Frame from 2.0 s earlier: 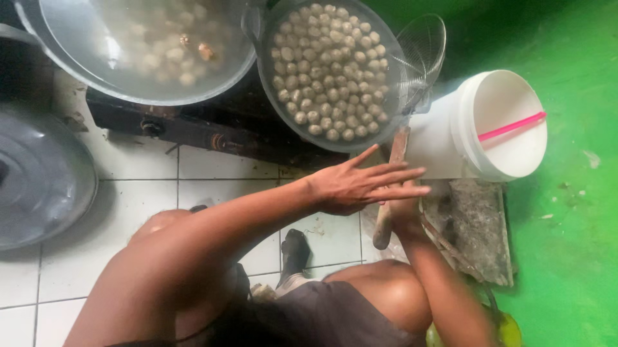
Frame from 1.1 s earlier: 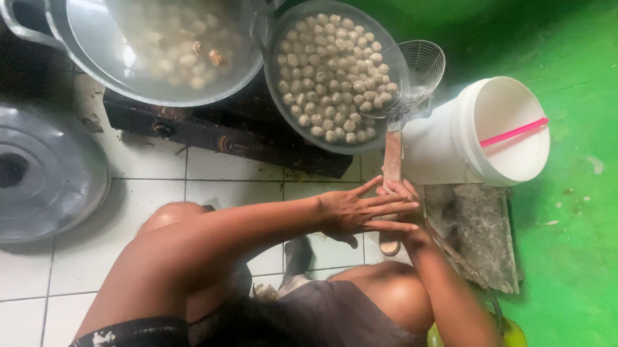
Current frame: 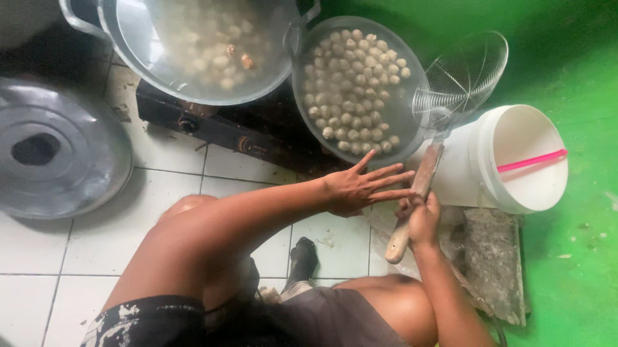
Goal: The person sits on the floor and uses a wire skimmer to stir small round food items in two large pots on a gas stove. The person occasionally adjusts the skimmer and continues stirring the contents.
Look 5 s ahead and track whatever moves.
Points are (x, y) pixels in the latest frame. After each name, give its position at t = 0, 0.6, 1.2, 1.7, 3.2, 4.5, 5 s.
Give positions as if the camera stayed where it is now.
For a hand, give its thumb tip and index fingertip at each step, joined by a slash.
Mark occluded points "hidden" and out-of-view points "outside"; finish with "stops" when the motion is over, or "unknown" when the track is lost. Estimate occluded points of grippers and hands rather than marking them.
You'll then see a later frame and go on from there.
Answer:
wire skimmer with wooden handle: (438, 139) (415, 142) (439, 139) (412, 149) (403, 162) (427, 159) (420, 169)
left hand: (360, 206)/(412, 195) (359, 227)/(413, 206) (361, 227)/(414, 200) (346, 236)/(400, 210) (334, 239)/(389, 211) (379, 218)/(424, 217) (394, 226)/(422, 220)
right hand: (413, 192)/(410, 187) (405, 208)/(400, 204) (409, 193)/(409, 188) (403, 206)/(397, 199) (394, 221)/(388, 210) (397, 222)/(402, 214) (403, 229)/(404, 219)

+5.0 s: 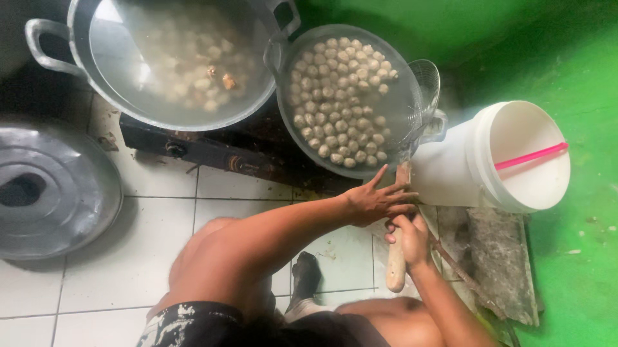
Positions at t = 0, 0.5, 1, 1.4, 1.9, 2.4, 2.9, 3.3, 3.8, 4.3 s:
wire skimmer with wooden handle: (406, 160) (403, 143) (409, 130) (415, 153) (398, 146) (392, 134) (420, 140) (408, 146) (400, 141) (404, 133)
left hand: (387, 217)/(413, 209) (392, 205)/(408, 198) (385, 207)/(412, 192) (387, 215)/(417, 200) (390, 204)/(409, 197) (382, 202)/(403, 193) (368, 204)/(411, 201) (366, 199)/(406, 196) (361, 196)/(405, 190) (359, 197)/(405, 193)
right hand: (395, 219)/(395, 209) (396, 213)/(392, 206) (391, 209)/(394, 196) (396, 210)/(397, 203) (394, 210)/(392, 200) (384, 208)/(384, 199) (398, 207)/(402, 193) (399, 204)/(396, 193) (394, 211)/(392, 201) (385, 211)/(388, 197)

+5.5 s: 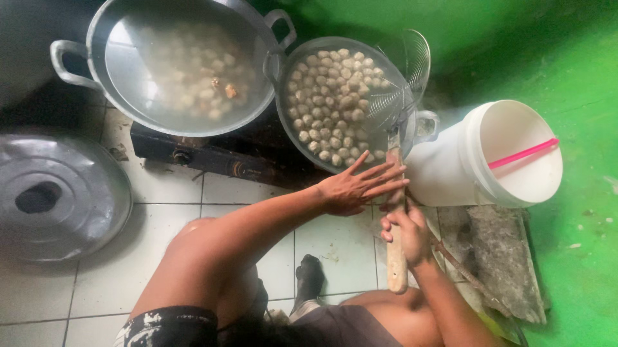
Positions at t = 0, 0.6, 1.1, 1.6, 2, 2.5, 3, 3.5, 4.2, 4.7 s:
wire skimmer with wooden handle: (394, 143) (414, 144) (396, 157) (387, 144) (406, 140) (401, 161) (395, 153) (384, 137) (395, 155) (388, 149)
left hand: (367, 208)/(406, 183) (369, 208)/(409, 201) (362, 207)/(400, 199) (364, 204)/(408, 196) (365, 206)/(406, 196) (356, 248)/(404, 230) (363, 214)/(398, 200) (354, 197)/(396, 179) (374, 215)/(407, 200) (378, 214)/(405, 203)
right hand: (393, 215)/(388, 200) (397, 208)/(400, 198) (398, 208)/(394, 204) (385, 214)/(383, 204) (394, 211)/(396, 198) (407, 209)/(396, 204) (403, 211)/(393, 206) (379, 214)/(381, 199) (392, 210)/(390, 203) (392, 214)/(387, 207)

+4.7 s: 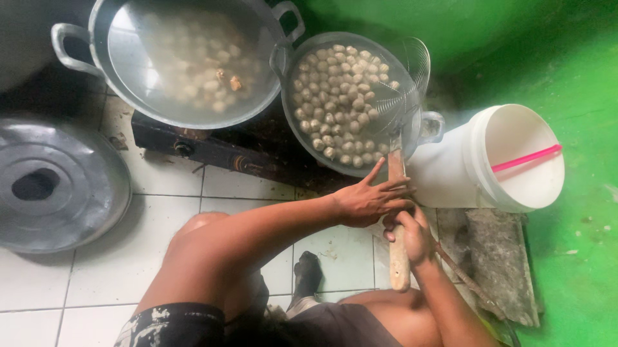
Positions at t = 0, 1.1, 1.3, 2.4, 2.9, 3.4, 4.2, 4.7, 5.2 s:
wire skimmer with wooden handle: (396, 148) (415, 157) (400, 160) (406, 138) (423, 159) (406, 153) (417, 141) (405, 160) (401, 127)
left hand: (384, 213)/(411, 202) (375, 227)/(418, 222) (379, 251)/(418, 259) (381, 273)/(404, 279) (378, 251)/(404, 250) (376, 252)/(407, 252) (377, 257)/(403, 259) (379, 251)/(411, 251) (372, 185)/(414, 166)
right hand: (398, 213)/(393, 206) (418, 207)/(407, 203) (399, 216)/(394, 210) (398, 222)/(395, 207) (414, 217)/(406, 210) (408, 216)/(400, 208) (405, 213)/(403, 206) (405, 210)/(402, 207) (403, 195)/(398, 184)

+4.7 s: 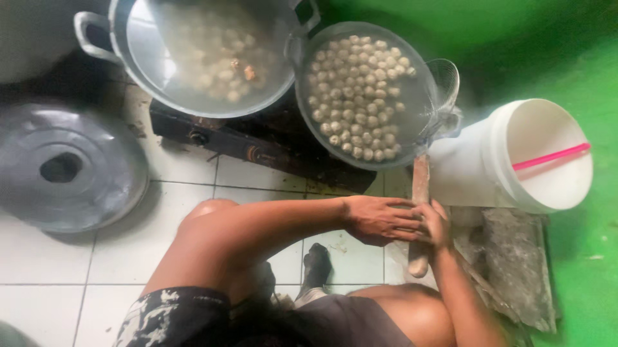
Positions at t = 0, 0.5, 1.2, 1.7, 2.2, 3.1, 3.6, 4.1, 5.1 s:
wire skimmer with wooden handle: (422, 153) (419, 121) (436, 92) (426, 103) (362, 127) (374, 130) (364, 142) (342, 124) (356, 137)
left hand: (393, 240)/(424, 241) (388, 177)/(431, 159) (406, 158)/(452, 135) (377, 165)/(416, 156) (323, 200)/(369, 185) (316, 212)/(364, 211) (315, 249)/(363, 252) (311, 204)/(358, 191) (308, 209)/(356, 202)
right hand: (420, 202)/(417, 200) (419, 187)/(414, 176) (430, 156)/(429, 145) (416, 165)/(415, 154) (357, 205)/(355, 191) (361, 216)/(356, 187) (366, 205)/(358, 198) (336, 220)/(338, 200) (356, 214)/(352, 208)

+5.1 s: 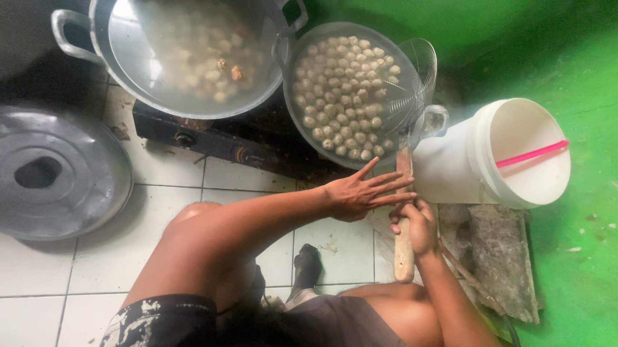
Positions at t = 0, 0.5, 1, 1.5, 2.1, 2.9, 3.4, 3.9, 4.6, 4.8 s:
wire skimmer with wooden handle: (404, 145) (401, 136) (419, 148) (399, 149) (406, 136) (398, 184) (409, 174) (418, 180) (424, 170) (431, 159)
left hand: (367, 203)/(413, 197) (369, 202)/(416, 197) (367, 204)/(409, 195) (362, 205)/(405, 193) (362, 205)/(409, 186) (298, 302)/(328, 259) (326, 287)/(341, 287) (346, 301)/(363, 295) (375, 304)/(382, 297) (366, 288)/(364, 286)
right hand: (404, 207)/(401, 203) (397, 210)/(396, 201) (408, 205)/(406, 199) (401, 210)/(396, 197) (394, 210)/(397, 194) (363, 247)/(365, 236) (380, 236)/(381, 225) (393, 251)/(395, 234) (389, 236)/(405, 213) (396, 218)/(417, 191)

